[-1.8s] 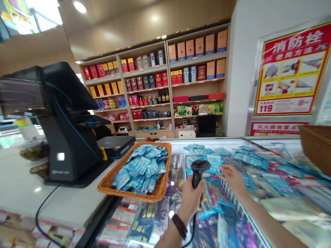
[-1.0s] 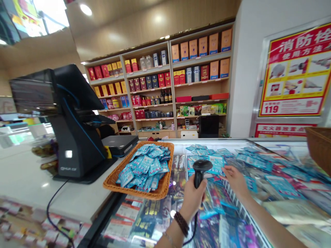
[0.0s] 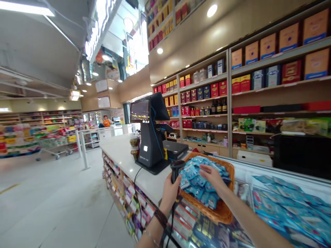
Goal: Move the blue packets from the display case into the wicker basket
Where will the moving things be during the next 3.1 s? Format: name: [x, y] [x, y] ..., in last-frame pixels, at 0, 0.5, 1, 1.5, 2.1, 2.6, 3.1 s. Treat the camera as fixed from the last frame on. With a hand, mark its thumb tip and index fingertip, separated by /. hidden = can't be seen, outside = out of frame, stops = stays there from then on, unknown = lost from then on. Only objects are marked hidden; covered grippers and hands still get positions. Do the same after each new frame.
black barcode scanner: [176, 169] [204, 172] [285, 203] [273, 207] [288, 217] [254, 192] [193, 170]
blue packet: hidden hidden outside outside [325, 227] [315, 215] [213, 181]
left hand: [186, 170]/[178, 178] [214, 178]/[206, 188] [315, 217]/[286, 221] [301, 219]/[278, 227] [310, 229]/[292, 237] [275, 200]/[258, 207] [204, 173]/[194, 182]
right hand: [197, 169]/[200, 167] [267, 190]/[273, 193] outside unknown

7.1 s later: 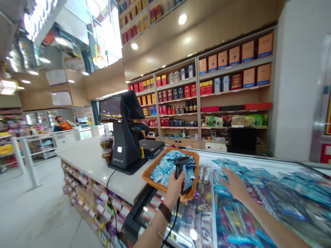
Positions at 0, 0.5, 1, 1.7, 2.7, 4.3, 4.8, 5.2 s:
black barcode scanner: [180, 165] [215, 176] [224, 184] [227, 185] [230, 185] [214, 172] [225, 184] [230, 186]
blue packet: hidden hidden hidden hidden hidden [248, 200] [250, 194] [252, 189]
left hand: [189, 167]/[182, 176] [226, 180]/[215, 187] [236, 188]/[226, 197] [238, 191]/[230, 198] [241, 191]/[230, 197] [225, 176]/[216, 184] [238, 190]/[227, 198] [241, 192]/[232, 201]
right hand: [221, 178]/[217, 172] [253, 200]/[245, 194] unknown

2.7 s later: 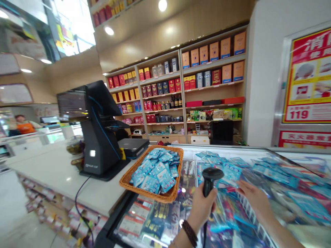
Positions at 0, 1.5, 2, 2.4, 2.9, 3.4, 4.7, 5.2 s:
black barcode scanner: [210, 179] [195, 168] [206, 179] [210, 181] [209, 180] [211, 181] [199, 172] [148, 160]
blue packet: hidden [226, 189] [228, 184] [229, 179] [230, 181] [231, 182] [227, 178] hidden
left hand: [220, 185]/[210, 191] [206, 171]/[197, 180] [217, 184]/[208, 192] [220, 187]/[212, 195] [217, 185]/[211, 193] [221, 188]/[212, 194] [209, 177]/[200, 184] [156, 160]/[148, 171]
right hand: [232, 177]/[233, 182] [231, 185]/[229, 188] unknown

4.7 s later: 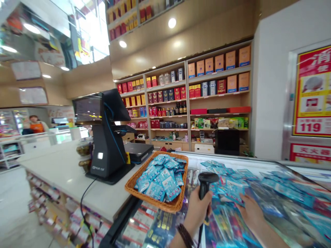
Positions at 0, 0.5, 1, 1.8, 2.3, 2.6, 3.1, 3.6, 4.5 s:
black barcode scanner: [206, 183] [154, 166] [168, 169] [217, 192] [218, 191] [217, 191] [210, 185] [156, 169] [190, 175]
blue packet: hidden hidden hidden [241, 194] [239, 192] [239, 192] [237, 192] [189, 164] hidden
left hand: [217, 188]/[207, 195] [163, 167]/[154, 177] [174, 172]/[168, 181] [226, 197]/[219, 204] [228, 198]/[222, 205] [228, 198]/[221, 205] [219, 190]/[212, 198] [164, 170]/[158, 179] [199, 180]/[193, 187]

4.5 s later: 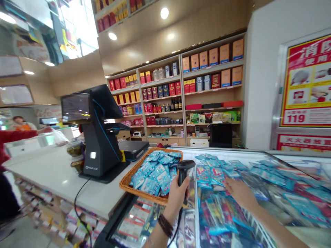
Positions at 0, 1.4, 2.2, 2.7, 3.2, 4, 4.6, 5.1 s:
black barcode scanner: [184, 169] [207, 180] [206, 180] [209, 181] [190, 170] [140, 169] [205, 178] [213, 185]
blue packet: [218, 176] [226, 177] [226, 178] [228, 179] [216, 170] hidden hidden hidden
blue packet: hidden hidden hidden hidden hidden hidden [237, 189] [235, 183]
left hand: [192, 173]/[186, 181] [217, 185]/[208, 193] [216, 185]/[209, 192] [218, 187]/[210, 195] [199, 173]/[191, 181] [147, 169]/[142, 180] [214, 183]/[205, 190] [224, 191]/[215, 198]
right hand: [226, 183]/[221, 185] [229, 174]/[231, 182] [227, 178]/[231, 182] [227, 178]/[231, 182] [216, 173]/[221, 171] [189, 160]/[190, 158] [231, 184]/[239, 186] [239, 178]/[241, 181]

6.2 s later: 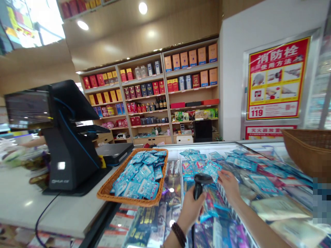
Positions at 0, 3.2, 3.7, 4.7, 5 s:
black barcode scanner: [201, 184] [194, 172] [191, 176] [195, 177] [194, 175]
blue packet: hidden [234, 183] [209, 177] [208, 173] [209, 173]
left hand: [212, 189]/[202, 194] [202, 176]/[195, 185] [201, 179]/[193, 188] [204, 182]/[197, 189] [204, 179]/[195, 187]
right hand: [215, 169]/[220, 172] [231, 175]/[233, 168] [206, 173]/[214, 171] [210, 169]/[215, 170] [211, 168]/[215, 171]

